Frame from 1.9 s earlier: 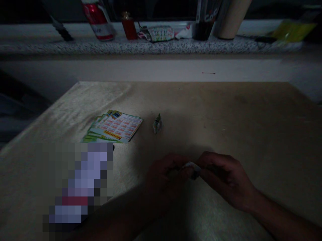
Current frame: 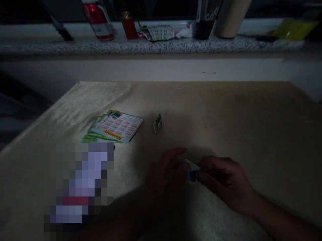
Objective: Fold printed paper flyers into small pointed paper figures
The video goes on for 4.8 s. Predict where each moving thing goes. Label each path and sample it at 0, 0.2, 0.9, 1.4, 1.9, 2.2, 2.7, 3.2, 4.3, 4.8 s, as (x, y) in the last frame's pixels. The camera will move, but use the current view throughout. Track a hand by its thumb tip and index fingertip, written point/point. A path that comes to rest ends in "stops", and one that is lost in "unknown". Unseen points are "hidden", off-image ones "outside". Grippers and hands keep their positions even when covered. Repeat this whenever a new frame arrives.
small folded printed paper figure: (193, 171) (195, 167) (197, 173) (199, 174) (199, 174) (197, 165) (196, 179) (192, 175) (216, 174) (202, 177)
left hand: (184, 166)/(184, 152) (185, 168)/(186, 155) (193, 172)/(192, 183) (196, 174)/(198, 186) (198, 176)/(198, 185) (191, 169)/(191, 175) (196, 178)/(195, 184) (185, 163)/(186, 168) (208, 203)/(208, 207) (203, 179)/(199, 184)
right hand: (197, 173)/(203, 182) (201, 168)/(205, 177) (200, 172)/(202, 185) (202, 170)/(202, 185) (205, 168)/(203, 181) (203, 168)/(204, 177) (200, 180)/(201, 187) (203, 171)/(202, 179) (222, 155)/(221, 156) (207, 163)/(206, 161)

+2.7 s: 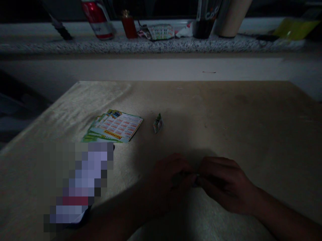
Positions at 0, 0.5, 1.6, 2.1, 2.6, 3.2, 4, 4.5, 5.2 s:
small folded printed paper figure: (196, 179) (192, 175) (216, 174) (203, 176) (199, 171) (199, 178) (200, 186) stops
left hand: (196, 178)/(195, 183) (185, 162)/(186, 168) (209, 202)/(208, 207) (203, 178)/(199, 184) (198, 175)/(201, 177) (203, 181)/(202, 181) (202, 186)/(196, 193) (201, 183)/(195, 195) (205, 185)/(202, 196)
right hand: (200, 179)/(201, 187) (203, 170)/(202, 179) (222, 154)/(221, 156) (208, 163)/(206, 161) (201, 177)/(203, 186) (202, 179)/(217, 194) (201, 180)/(213, 198) (200, 181)/(208, 198) (200, 181)/(208, 195)

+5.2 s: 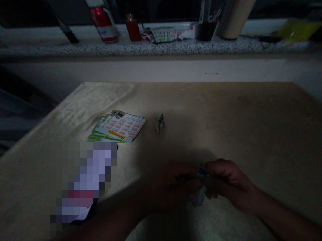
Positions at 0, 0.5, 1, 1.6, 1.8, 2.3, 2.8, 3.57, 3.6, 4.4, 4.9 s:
small folded printed paper figure: (200, 187) (200, 206) (199, 210) (195, 205) (204, 206) (188, 187) (193, 174) (195, 173) (194, 173) (196, 172) (199, 171)
left hand: (207, 185)/(204, 196) (211, 203)/(202, 208) (213, 207)/(199, 208) (206, 200)/(194, 203) (211, 201)/(201, 205) (198, 180)/(195, 191) (194, 186)/(195, 174) (186, 179)/(189, 175) (186, 180)/(189, 176) (189, 174)/(191, 177) (191, 173)/(192, 175)
right hand: (202, 181)/(210, 195) (211, 196)/(213, 210) (211, 197)/(213, 208) (210, 183)/(223, 198) (213, 180)/(230, 199) (206, 181)/(202, 168) (209, 176)/(203, 174) (206, 175)/(204, 178) (206, 175)/(205, 179) (203, 177)/(199, 179) (201, 172)/(200, 174)

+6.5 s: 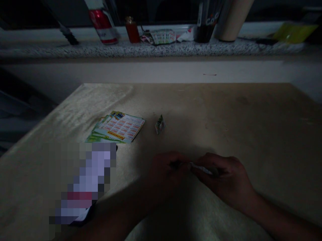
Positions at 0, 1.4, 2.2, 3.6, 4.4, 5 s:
small folded printed paper figure: (197, 167) (199, 167) (198, 164) (190, 164) (196, 161) (188, 164)
left hand: (189, 166)/(191, 167) (191, 169)/(189, 177) (190, 164)/(187, 153) (193, 165)/(192, 173) (192, 169)/(200, 163) (191, 170)/(198, 158)
right hand: (194, 169)/(195, 173) (197, 169)/(196, 163) (198, 164)/(199, 154) (198, 167)/(198, 171) (198, 169)/(199, 162) (194, 173)/(194, 168)

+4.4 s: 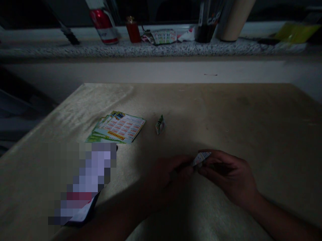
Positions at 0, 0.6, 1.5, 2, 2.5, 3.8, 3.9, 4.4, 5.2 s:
small folded printed paper figure: (197, 162) (189, 165) (190, 166) (190, 168) (191, 170) (190, 164) (190, 164) (196, 162) (193, 158)
left hand: (193, 170)/(200, 164) (192, 171)/(198, 159) (193, 174)/(199, 172) (192, 177)/(201, 167) (191, 180)/(195, 158) (187, 169)/(190, 168) (187, 169)/(189, 168) (192, 164)/(198, 159) (189, 164)/(196, 157)
right hand: (198, 170)/(200, 163) (195, 174)/(194, 169) (193, 178)/(196, 176) (193, 180)/(195, 176) (193, 181)/(196, 178) (198, 167)/(200, 175) (198, 167)/(201, 176) (203, 165)/(206, 168) (198, 167)/(194, 163)

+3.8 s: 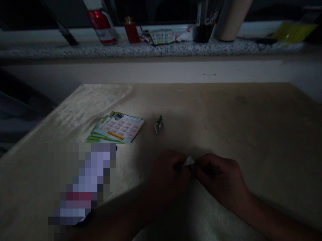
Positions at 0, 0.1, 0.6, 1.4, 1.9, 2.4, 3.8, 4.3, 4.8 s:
small folded printed paper figure: (189, 163) (189, 163) (194, 162) (192, 157) (192, 158) (191, 161) (183, 159) (176, 134) (171, 125)
left hand: (186, 168)/(189, 167) (186, 168)/(188, 167) (191, 164)/(196, 159) (188, 163)/(194, 156) (187, 163)/(192, 157) (188, 162)/(192, 160) unknown
right hand: (196, 166)/(199, 174) (197, 166)/(200, 175) (202, 164)/(204, 167) (197, 166)/(193, 162) (196, 169)/(193, 163) (199, 171)/(192, 170) (186, 165)/(183, 170) (179, 137)/(178, 140) (175, 126)/(173, 129)

